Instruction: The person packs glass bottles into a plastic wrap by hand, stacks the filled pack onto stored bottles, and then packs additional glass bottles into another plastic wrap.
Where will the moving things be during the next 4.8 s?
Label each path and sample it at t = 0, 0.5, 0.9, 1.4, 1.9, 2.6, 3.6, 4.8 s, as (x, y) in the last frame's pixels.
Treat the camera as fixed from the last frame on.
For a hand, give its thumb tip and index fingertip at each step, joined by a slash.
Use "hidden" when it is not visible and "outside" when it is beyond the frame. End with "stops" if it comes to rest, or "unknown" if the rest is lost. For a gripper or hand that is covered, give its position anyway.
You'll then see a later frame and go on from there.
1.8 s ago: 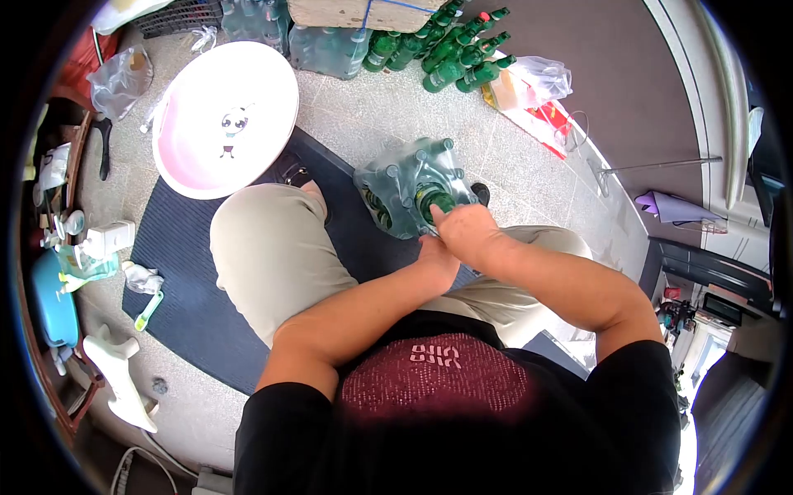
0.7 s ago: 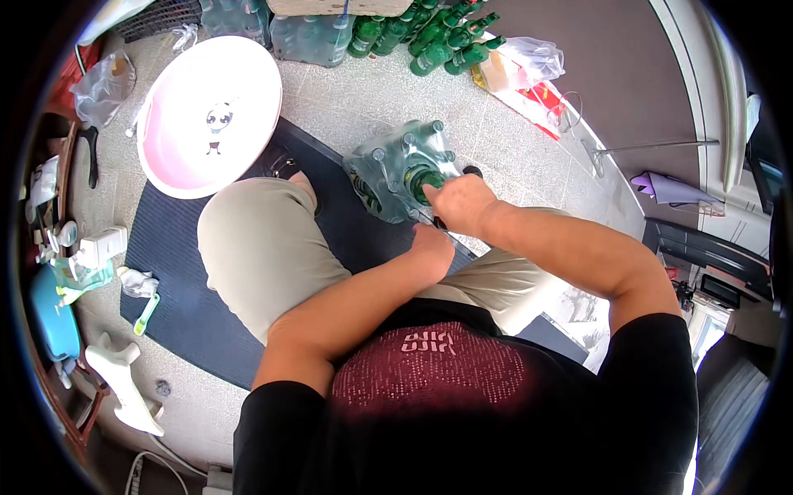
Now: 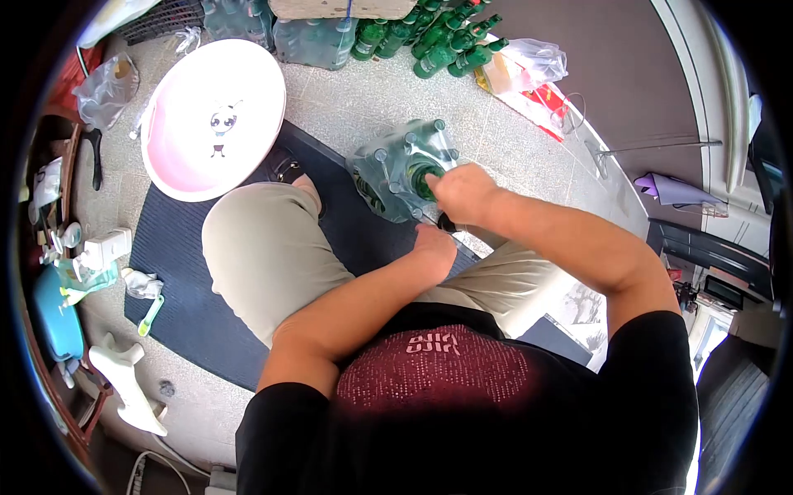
shrink-wrapped pack of green bottles: (399, 171) (397, 167) (398, 169) (391, 161) (389, 167) (395, 167) (402, 172) (489, 136)
green glass bottle: (426, 181) (428, 167) (419, 184) hidden hidden (421, 174) hidden (494, 130)
left hand: (438, 257)/(440, 247) (437, 237)/(439, 223) (433, 239)/(432, 225) (437, 236)/(434, 224) (426, 249)/(420, 241) (432, 254)/(429, 248) (416, 247)/(411, 246) (455, 214)/(459, 197)
right hand: (447, 204)/(438, 184) (447, 183)/(434, 162) (429, 205)/(425, 187) (413, 169)/(402, 145) (400, 163)/(394, 136) (391, 120)/(387, 110) (386, 140)/(395, 137) (503, 165)/(510, 148)

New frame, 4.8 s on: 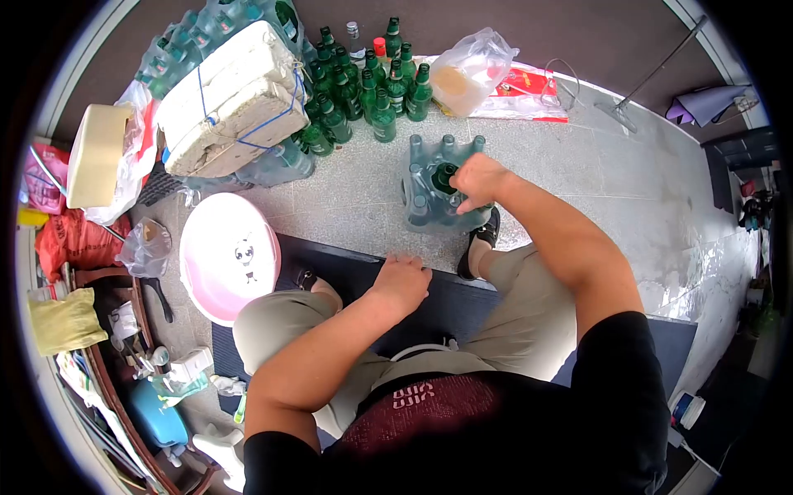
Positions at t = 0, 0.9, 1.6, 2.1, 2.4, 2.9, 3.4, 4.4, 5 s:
shrink-wrapped pack of green bottles: (442, 186) (489, 160) (484, 149) (485, 152) (463, 153) (154, 158) hidden (123, 35) (119, 39)
left hand: (423, 290)/(424, 270) (402, 275)/(400, 265) (420, 340)/(409, 353) (419, 296)/(410, 303) (425, 220)/(405, 231) (238, 278)/(250, 226) (88, 90)/(122, 69) (159, 37)/(133, 70) (164, 38)/(135, 69)
right hand: (467, 211)/(469, 187) (497, 159)/(511, 155) (491, 155)/(505, 152) (491, 140)/(506, 148) (468, 125)/(492, 134) unknown

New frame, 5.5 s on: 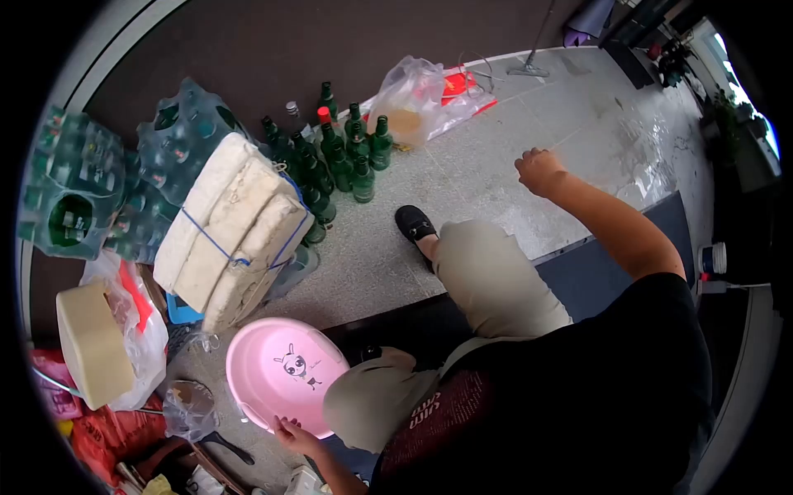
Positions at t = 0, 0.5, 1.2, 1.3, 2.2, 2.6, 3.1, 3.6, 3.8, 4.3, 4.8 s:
clear plastic wrap with cardboard base: (408, 103) (408, 103) (408, 103) (408, 103) (433, 99) (438, 233) (441, 262) (446, 268) (441, 264) (428, 269) (409, 263)
left hand: (282, 422)/(277, 415) (354, 407)/(352, 399) (320, 492)/(303, 480) (345, 459)/(325, 441) (457, 248)/(451, 237) (424, 248)/(425, 238) (427, 302)/(439, 286) (430, 289)/(409, 285) (434, 286)/(420, 283) (411, 280)/(414, 282) (396, 281)/(401, 282)
right hand: (525, 182)/(525, 175) (556, 351)/(554, 346) (505, 180)/(501, 171) (486, 157)/(484, 147) (451, 98)/(451, 89) (504, 238)/(501, 224) (508, 271)/(508, 262) (505, 272)/(491, 275) (490, 272)/(474, 259) (397, 189)/(394, 174) (376, 186)/(376, 172)

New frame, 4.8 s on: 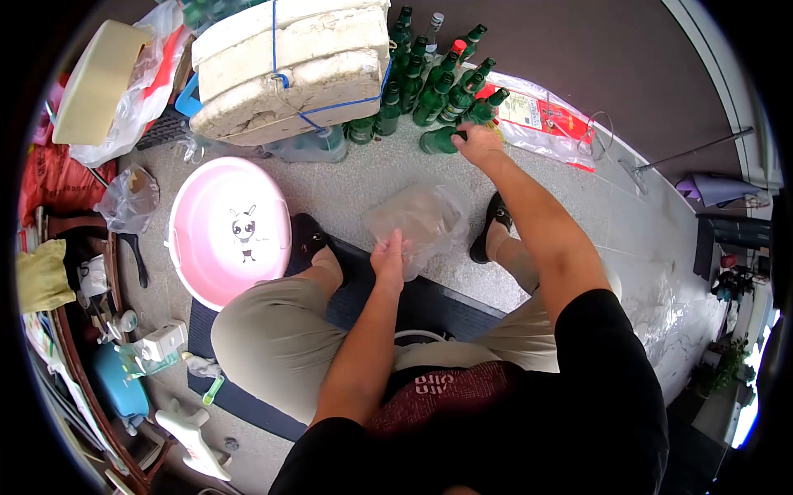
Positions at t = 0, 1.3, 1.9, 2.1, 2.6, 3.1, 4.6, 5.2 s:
green glass bottle: (442, 140) (471, 226) (462, 226) (459, 234) (442, 231) (409, 227) (407, 230) (393, 218)
left hand: (397, 230)/(401, 235) (380, 236)/(399, 238) (419, 217)/(429, 211) (426, 224)/(431, 223) (411, 237)/(414, 238) (403, 225)/(432, 235) (384, 229)/(414, 224) (381, 212)/(402, 210)
right hand: (454, 137)/(463, 127) (515, 227)/(515, 217) (504, 226)/(499, 217) (494, 242)/(484, 227) (454, 239)/(455, 225) (429, 225)/(429, 213) (435, 245)/(450, 244) (438, 240)/(457, 235)

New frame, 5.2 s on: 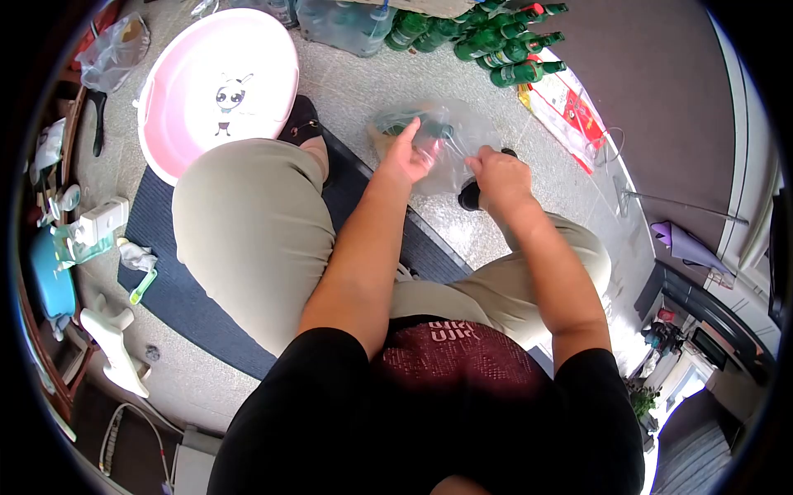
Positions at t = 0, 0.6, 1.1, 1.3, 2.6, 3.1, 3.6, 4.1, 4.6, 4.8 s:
clear plastic wrap with cardboard base: (431, 146) (436, 130) (438, 137) (434, 140) (445, 154) (439, 152) (447, 156) (441, 149) (432, 145) (429, 153)
green glass bottle: (416, 127) (413, 114) (406, 115) (403, 122) stops
green glass bottle: (520, 73) (520, 73) (520, 73) (520, 73) (520, 73) (520, 73) (520, 73) (520, 73) (523, 88) (552, 115)
left hand: (405, 117)/(424, 125) (397, 112)/(414, 118) (386, 107)/(390, 115) (379, 105)/(361, 100) (457, 149)/(453, 146) (448, 147)/(447, 146) (457, 136)/(454, 135) (376, 148)/(366, 145) (366, 142)/(390, 161) (362, 140)/(387, 161)
right hand: (465, 164)/(481, 168) (440, 155)/(453, 162) (503, 118)/(500, 117) (464, 161)/(465, 156) (468, 172)/(468, 170) (459, 183)/(458, 182) (469, 186)/(471, 185) (552, 84)/(574, 78) (542, 98)/(547, 96) (589, 115)/(592, 111)

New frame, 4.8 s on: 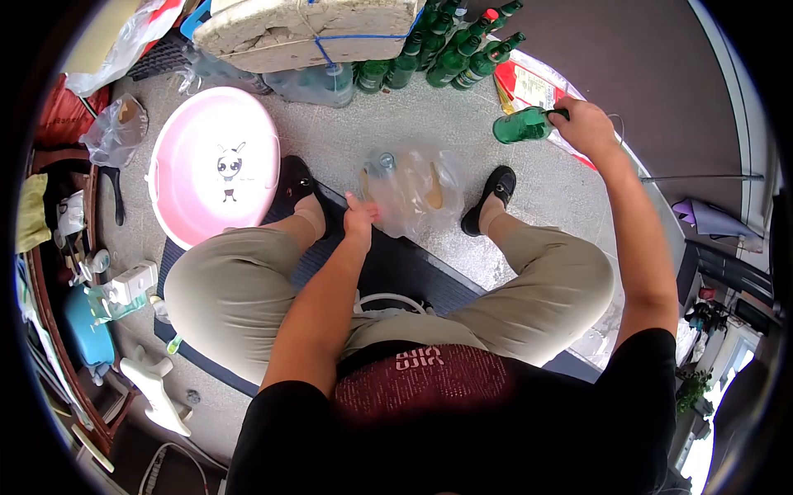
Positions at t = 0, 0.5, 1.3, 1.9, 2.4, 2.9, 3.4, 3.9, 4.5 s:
clear plastic wrap with cardboard base: (413, 192) (409, 192) (413, 186) (403, 195) (403, 194) (402, 195) (401, 194) (395, 197) (399, 202)
green glass bottle: (524, 125) (471, 207) (391, 218) (393, 228) (398, 226) (395, 228) (393, 228) (389, 227) (381, 227)
left hand: (347, 191)/(378, 205) (363, 189)/(382, 198) (360, 192)/(363, 193) (370, 178)/(395, 187) (389, 180)/(399, 191) (390, 184)/(401, 203) (393, 185)/(400, 200) (384, 180)/(400, 190) (381, 182)/(388, 192)
right hand: (556, 116)/(561, 109) (535, 216)/(533, 198) (423, 217)/(419, 206) (411, 231)/(411, 225) (417, 206)/(421, 210) (412, 208)/(418, 211) (410, 212)/(418, 213) (409, 206)/(411, 215) (404, 217)/(417, 222)

